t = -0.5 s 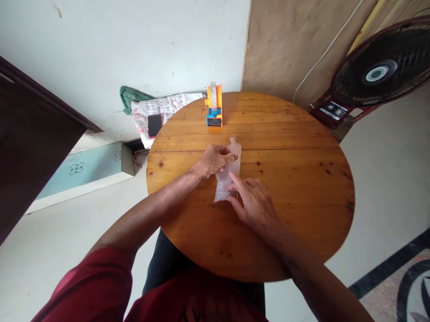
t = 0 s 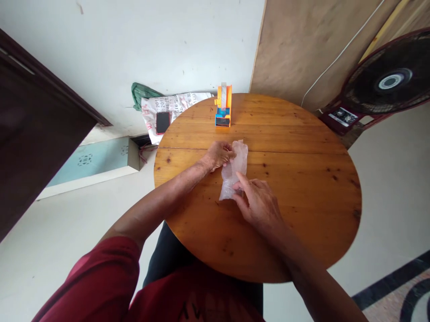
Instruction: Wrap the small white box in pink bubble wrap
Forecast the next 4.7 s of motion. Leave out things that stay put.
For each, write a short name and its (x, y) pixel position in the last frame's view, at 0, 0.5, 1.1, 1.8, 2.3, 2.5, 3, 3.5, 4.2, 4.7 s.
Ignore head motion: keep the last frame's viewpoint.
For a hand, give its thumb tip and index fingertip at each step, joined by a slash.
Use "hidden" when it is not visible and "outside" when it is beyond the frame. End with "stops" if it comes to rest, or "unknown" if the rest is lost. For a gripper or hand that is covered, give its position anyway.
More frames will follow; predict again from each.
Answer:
left hand: (233, 156)/(233, 154) (225, 175)/(230, 173) (234, 193)/(237, 187) (237, 190)/(234, 194) (239, 192)/(232, 195) (238, 191)/(232, 196) (238, 190)/(231, 196) (238, 191)/(230, 198) (238, 191)/(230, 197) (235, 191)/(232, 194)
right hand: (236, 192)/(232, 171) (236, 192)/(232, 173) (240, 194)/(233, 166) (248, 183)/(241, 168) (244, 179)/(233, 176) (243, 179)/(232, 177) (247, 155)/(250, 155) (235, 157)/(238, 158) (234, 158)/(237, 157) (235, 171)/(237, 170)

